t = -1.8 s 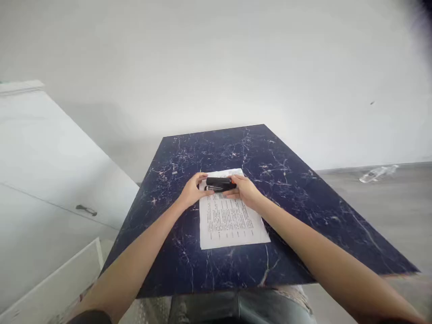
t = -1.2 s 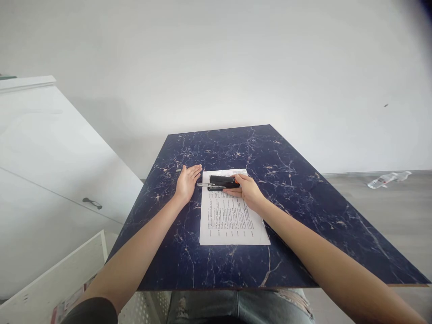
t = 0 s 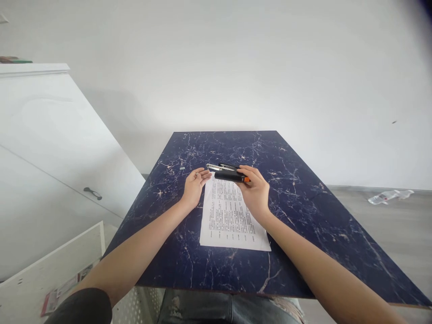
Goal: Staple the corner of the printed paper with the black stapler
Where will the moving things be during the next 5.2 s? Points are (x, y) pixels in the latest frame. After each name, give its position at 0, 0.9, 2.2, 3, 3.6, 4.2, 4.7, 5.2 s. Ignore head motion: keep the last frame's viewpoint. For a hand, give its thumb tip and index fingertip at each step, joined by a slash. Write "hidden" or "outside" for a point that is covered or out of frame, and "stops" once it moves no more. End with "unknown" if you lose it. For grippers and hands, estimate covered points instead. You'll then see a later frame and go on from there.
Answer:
black stapler with orange button: (231, 175) (223, 183) stops
left hand: (202, 170)/(203, 169) (226, 200)/(221, 204) (194, 165)/(194, 166) (204, 177)/(211, 172) (208, 186)/(210, 183) (208, 187)/(212, 186) (205, 176)/(205, 175) (208, 185)/(208, 182)
right hand: (239, 180)/(236, 172) (229, 199)/(219, 200) (288, 168)/(280, 167) (249, 180)/(242, 183) (248, 182)/(240, 185) stops

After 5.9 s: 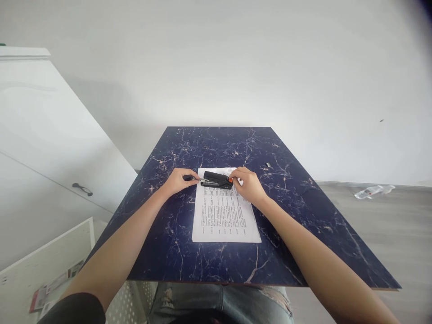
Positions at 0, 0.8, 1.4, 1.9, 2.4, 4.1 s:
black stapler with orange button: (217, 180) (217, 180) (217, 179) (217, 180) (221, 181) (250, 185)
printed paper sheets: (224, 205) (224, 205) (224, 205) (224, 205) (224, 206) (260, 213)
left hand: (200, 181)/(200, 179) (204, 181)/(207, 173) (201, 170)/(202, 167) (200, 174)/(204, 169) (200, 175)/(203, 172) (233, 238)/(235, 240)
right hand: (237, 178)/(230, 181) (225, 188)/(223, 172) (225, 187)/(224, 176) (221, 186)/(214, 174) (225, 188)/(222, 182) (252, 193)/(238, 177)

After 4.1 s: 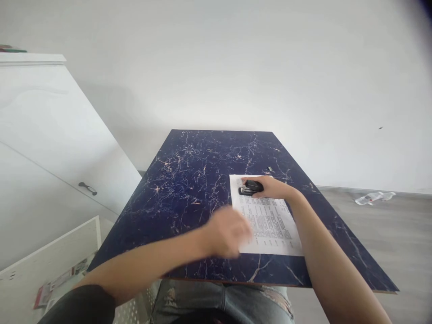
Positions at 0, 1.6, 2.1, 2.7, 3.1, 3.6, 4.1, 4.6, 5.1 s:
black stapler with orange button: (252, 187) (186, 188) (186, 188) (191, 190) (212, 186) (244, 182) (240, 182) (240, 182) (235, 182)
printed paper sheets: (262, 214) (184, 214) (184, 214) (184, 214) (184, 214) (202, 219) (202, 215) (208, 220) (214, 225)
small strip of staples: (270, 169) (213, 163) hidden hidden hidden (175, 167) stops
right hand: (254, 195)/(241, 179) (217, 167)/(213, 161) (173, 166)/(172, 162) (193, 198)/(190, 191) (217, 191)/(214, 188) (245, 186)/(242, 183) (239, 185)/(235, 180) (238, 185)/(234, 180) (234, 184)/(227, 180)

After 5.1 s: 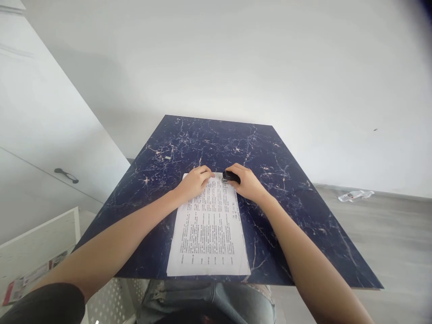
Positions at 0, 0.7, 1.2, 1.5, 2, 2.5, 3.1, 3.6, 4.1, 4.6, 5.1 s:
black stapler with orange button: (233, 177) (231, 176) (229, 176) (228, 176) (227, 176) (224, 176) (237, 174) (255, 163) (219, 174) (215, 176) (219, 177)
printed paper sheets: (209, 222) (210, 222) (209, 222) (209, 222) (209, 222) (209, 222) (209, 222) (211, 212) (219, 208) (223, 210) (223, 210)
left hand: (208, 177)/(215, 179) (207, 177)/(215, 179) (208, 177)/(215, 179) (208, 177)/(215, 179) (207, 177)/(215, 179) (207, 177)/(214, 180) (207, 178)/(212, 180) (216, 197)/(219, 179) (218, 194)/(220, 171) (211, 187)/(212, 163) (211, 186)/(213, 170)
right hand: (232, 180)/(225, 176) (237, 162)/(230, 169) (230, 166)/(227, 175) (229, 168)/(228, 176) (227, 169)/(227, 177) (220, 174)/(222, 177) (234, 176)/(232, 172) (258, 165)/(260, 163) (222, 172)/(223, 172) (219, 180)/(217, 176) (233, 168)/(228, 172)

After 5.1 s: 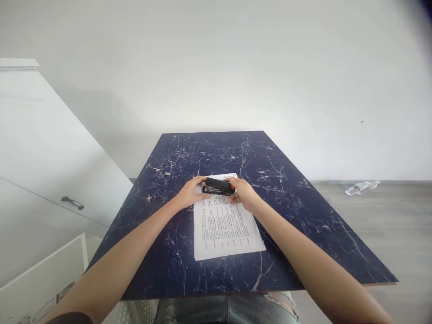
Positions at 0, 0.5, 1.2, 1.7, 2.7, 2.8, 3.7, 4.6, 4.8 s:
black stapler with orange button: (219, 186) (219, 187) (220, 173) (213, 175) (211, 187) (212, 187) (218, 187) stops
small strip of staples: (167, 174) (167, 174) (167, 174) (167, 174) (167, 174) (167, 174) (168, 175) (192, 175) (193, 179)
left hand: (211, 196)/(211, 180) (210, 195)/(209, 178) (184, 167)/(198, 168) (189, 170)/(196, 169) (204, 190)/(212, 186) (208, 196)/(217, 193) (164, 175)/(170, 173) (190, 175)/(193, 172) (195, 181)/(193, 179)
right hand: (229, 177)/(225, 181) (229, 179)/(224, 181) (224, 180)/(224, 171) (220, 185)/(216, 176) (213, 194)/(205, 190) (214, 192)/(207, 193) (266, 170)/(267, 171) (266, 168)/(263, 168) (266, 169)/(263, 168)

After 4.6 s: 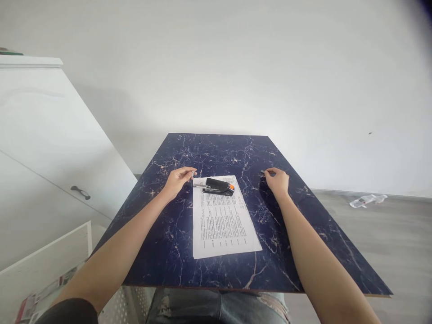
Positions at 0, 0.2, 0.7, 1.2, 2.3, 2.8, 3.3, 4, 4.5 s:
small strip of staples: (195, 174) (196, 177) (201, 184) (201, 184) (201, 185) hidden hidden hidden hidden
left hand: (194, 173)/(196, 171) (197, 180)/(196, 177) (199, 186)/(199, 186) (199, 186)/(199, 186) (199, 187)/(199, 187) (194, 187)/(196, 184) (203, 185)/(202, 182) (204, 182)/(203, 179) (196, 177)/(198, 176)
right hand: (267, 173)/(265, 173) (267, 173)/(264, 173) (266, 174)/(264, 173) (266, 174)/(264, 174) (266, 174)/(263, 174) (266, 172)/(264, 171) (224, 195)/(219, 185) (219, 192)/(217, 181) (219, 191)/(216, 183)

